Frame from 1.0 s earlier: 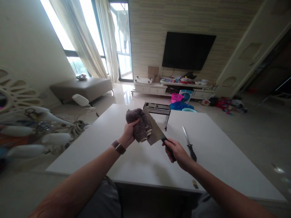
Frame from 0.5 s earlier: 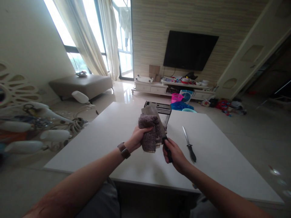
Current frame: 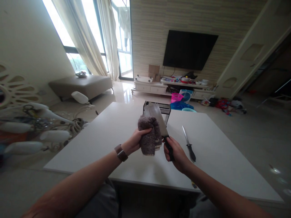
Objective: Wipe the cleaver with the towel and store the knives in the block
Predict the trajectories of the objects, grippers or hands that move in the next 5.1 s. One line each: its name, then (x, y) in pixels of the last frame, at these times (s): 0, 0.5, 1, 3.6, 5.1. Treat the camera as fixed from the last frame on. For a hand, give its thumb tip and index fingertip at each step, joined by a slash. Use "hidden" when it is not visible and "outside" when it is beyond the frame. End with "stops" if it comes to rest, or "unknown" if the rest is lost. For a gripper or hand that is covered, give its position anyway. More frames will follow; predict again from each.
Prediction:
steel cleaver with black handle: (162, 127) (159, 128) (168, 121) (152, 134) (161, 121)
folded gray-brown towel: (150, 135) (143, 128) (139, 122) (133, 120) (154, 135)
left hand: (152, 129)/(153, 126) (146, 125)/(145, 120) (129, 115)/(137, 113) (133, 115)/(135, 113) (157, 133)/(154, 126)
right hand: (166, 138)/(165, 144) (168, 136)/(165, 145) (172, 139)/(174, 139) (155, 152)/(160, 156) (162, 148)/(161, 148)

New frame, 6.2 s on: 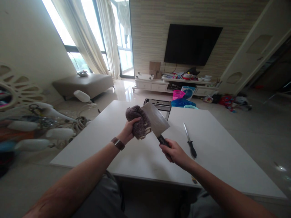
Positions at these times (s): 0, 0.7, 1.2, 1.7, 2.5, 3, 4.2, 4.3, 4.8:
steel cleaver with black handle: (158, 125) (154, 131) (156, 135) (171, 120) (179, 119) (184, 109) (179, 97) (178, 97) (164, 92)
folded gray-brown towel: (138, 122) (134, 121) (135, 130) (132, 129) (155, 152) (149, 152) stops
left hand: (142, 119)/(142, 117) (137, 119)/(137, 116) (137, 128)/(138, 122) (127, 119)/(139, 120) (149, 148)/(146, 137) (150, 133)/(151, 128) (140, 143)/(143, 142) stops
right hand: (160, 145)/(163, 148) (160, 150)/(165, 152) (166, 149)/(169, 155) (174, 135)/(176, 139) (180, 134)/(181, 138) (183, 128)/(184, 131) (196, 97)/(194, 95) (195, 97)/(193, 95) (177, 86)/(177, 80)

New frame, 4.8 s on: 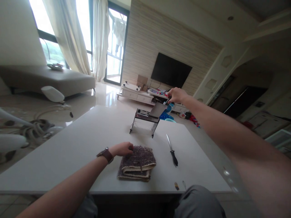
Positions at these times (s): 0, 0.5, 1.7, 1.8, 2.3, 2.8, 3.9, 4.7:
steel cleaver with black handle: (160, 107) (152, 122) (156, 120) stops
honing steel with black handle: (172, 151) (172, 151) (180, 140) (182, 137) (159, 138) (140, 127) (150, 100) (157, 103)
left hand: (132, 153)/(134, 152) (131, 153)/(134, 152) (139, 146)/(142, 142) (141, 144)/(144, 141) (154, 138)/(156, 133) (142, 130)/(140, 127) (151, 96)/(150, 94) (162, 96)/(161, 94)
right hand: (169, 104)/(169, 99) (160, 113)/(158, 112) (184, 143)/(185, 145) (187, 136)/(188, 137) (161, 128)/(162, 128) (147, 132)/(146, 123) (160, 151)/(159, 151) (161, 153)/(160, 154)

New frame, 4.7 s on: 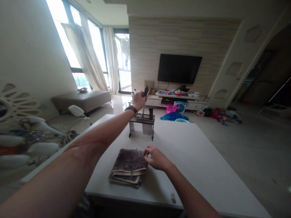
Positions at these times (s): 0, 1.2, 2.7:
honing steel with black handle: (144, 104) (142, 117) (142, 117)
left hand: (146, 96)/(146, 94) (133, 138)/(134, 138) (113, 142)/(120, 142)
right hand: (146, 158)/(145, 158) (145, 161)/(143, 162) (148, 141)/(149, 154)

